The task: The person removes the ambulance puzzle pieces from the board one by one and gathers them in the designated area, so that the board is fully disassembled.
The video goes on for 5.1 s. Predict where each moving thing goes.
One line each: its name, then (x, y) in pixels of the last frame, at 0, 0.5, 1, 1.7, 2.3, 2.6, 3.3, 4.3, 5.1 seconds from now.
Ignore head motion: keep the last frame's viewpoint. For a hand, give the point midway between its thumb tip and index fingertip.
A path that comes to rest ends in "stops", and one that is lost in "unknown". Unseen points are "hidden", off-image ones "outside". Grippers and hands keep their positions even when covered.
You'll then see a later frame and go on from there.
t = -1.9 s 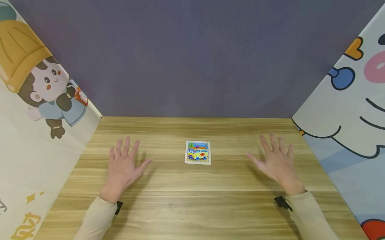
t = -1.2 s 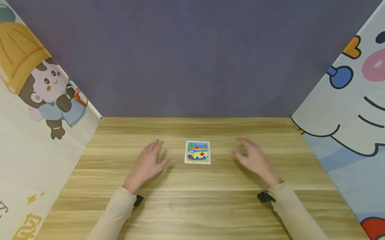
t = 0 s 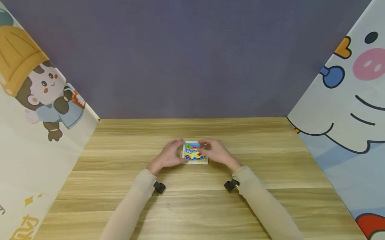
right hand: (199, 147) (194, 150) (192, 152) (190, 153) (191, 154) (191, 153) (191, 154) (193, 148) (196, 147)

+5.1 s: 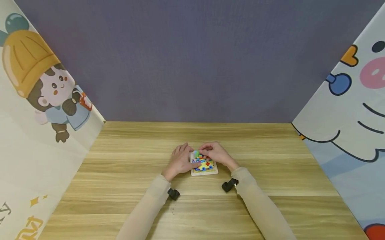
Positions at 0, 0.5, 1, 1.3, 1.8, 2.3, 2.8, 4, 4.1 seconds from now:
green tree puzzle piece: (197, 155) (205, 153) (217, 150) (224, 149) (232, 147) stops
right hand: (200, 152) (208, 151) (220, 148) (228, 146) (236, 144) stops

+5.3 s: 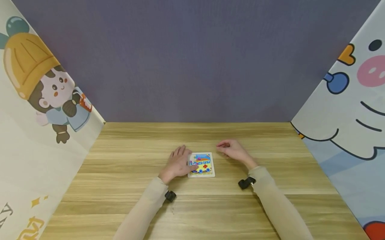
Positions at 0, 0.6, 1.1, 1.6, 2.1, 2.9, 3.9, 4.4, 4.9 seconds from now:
right hand: (218, 148) (206, 152) (197, 156) (194, 159) (195, 158) (195, 158) (201, 158) (202, 161) (204, 161)

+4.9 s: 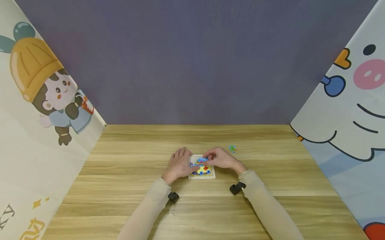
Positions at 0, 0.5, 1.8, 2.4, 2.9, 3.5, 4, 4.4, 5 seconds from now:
blue and red puzzle piece: (203, 160) (206, 158) (236, 146) (242, 147) (242, 148) stops
right hand: (204, 162) (208, 160) (240, 148) (245, 149) (244, 149) (246, 149) (247, 148) (247, 148) (240, 148)

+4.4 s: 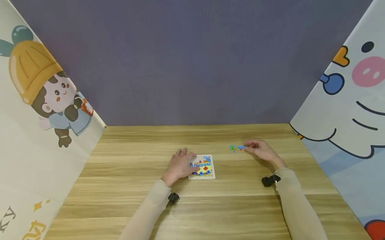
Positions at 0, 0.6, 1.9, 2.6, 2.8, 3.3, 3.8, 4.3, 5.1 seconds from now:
right hand: (247, 147) (240, 147) (206, 158) (206, 158) (206, 158) (205, 159) (206, 165) stops

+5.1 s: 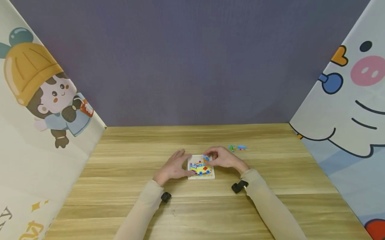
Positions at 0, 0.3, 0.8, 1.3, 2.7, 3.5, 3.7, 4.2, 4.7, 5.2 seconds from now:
blue corner puzzle piece: (206, 159) (208, 158) (214, 155) (223, 152) (249, 145) (252, 147) (252, 147) (251, 147) (252, 146) hidden
right hand: (205, 161) (207, 160) (214, 157) (223, 155) (250, 147) (252, 147) (252, 148) (253, 148) (247, 146) (233, 152)

